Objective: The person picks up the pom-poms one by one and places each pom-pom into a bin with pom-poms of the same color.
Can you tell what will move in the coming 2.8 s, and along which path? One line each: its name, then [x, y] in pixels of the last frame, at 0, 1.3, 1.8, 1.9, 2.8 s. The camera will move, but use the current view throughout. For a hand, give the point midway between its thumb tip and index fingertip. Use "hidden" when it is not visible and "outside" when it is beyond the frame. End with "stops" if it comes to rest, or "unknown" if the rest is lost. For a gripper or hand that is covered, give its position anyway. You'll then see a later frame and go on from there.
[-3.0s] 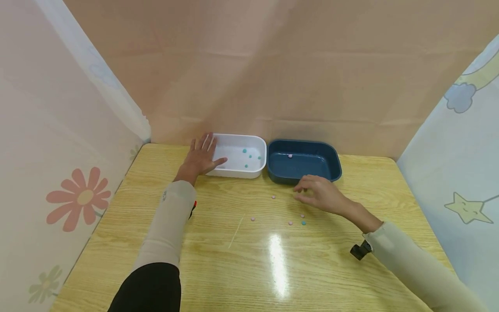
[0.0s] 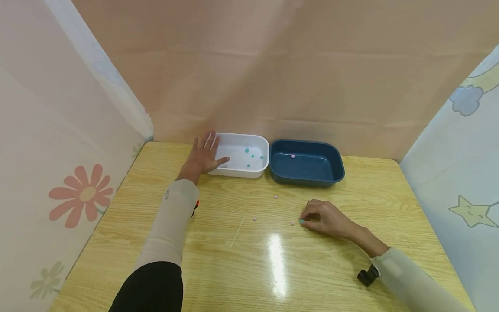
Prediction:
teal pom-pom: [302, 221] [290, 199] [285, 182] [284, 178] [267, 156]
right hand: [307, 225] [294, 203] [289, 185] [288, 181] [271, 158]

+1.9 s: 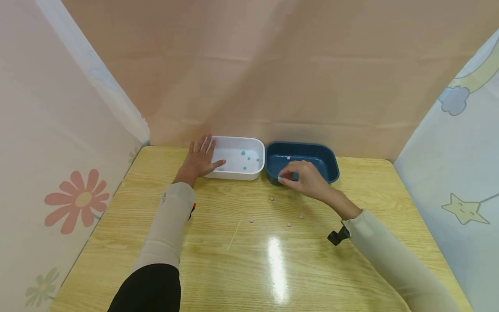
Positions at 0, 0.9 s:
teal pom-pom: [279, 179] [263, 158]
right hand: [283, 182] [267, 160]

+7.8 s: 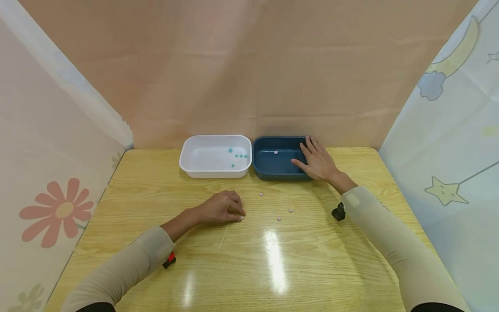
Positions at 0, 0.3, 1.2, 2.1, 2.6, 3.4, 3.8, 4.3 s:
pink pom-pom: [242, 218] [242, 218] [246, 211] [255, 181] [259, 171] [265, 153] [267, 148] [265, 148]
left hand: [247, 221] [247, 221] [249, 214] [259, 184] [263, 173] [270, 155] [271, 149] [269, 148]

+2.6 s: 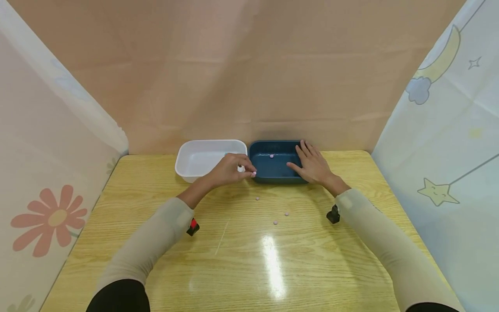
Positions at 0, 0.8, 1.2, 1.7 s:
pink pom-pom: [254, 174] [261, 157] [262, 152] [260, 151]
left hand: [258, 176] [265, 158] [267, 153] [265, 151]

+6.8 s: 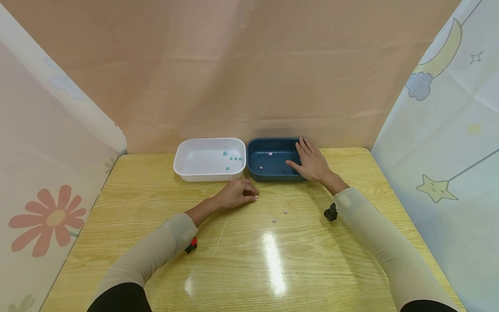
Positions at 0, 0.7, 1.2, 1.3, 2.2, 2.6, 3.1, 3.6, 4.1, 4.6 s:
pink pom-pom: [257, 197] [257, 197] [257, 197] [257, 197] [261, 192] [262, 185] [260, 176] [259, 163] [259, 155] [260, 149]
left hand: [261, 198] [261, 199] [261, 200] [261, 200] [265, 195] [265, 188] [265, 178] [263, 166] [264, 156] [264, 150]

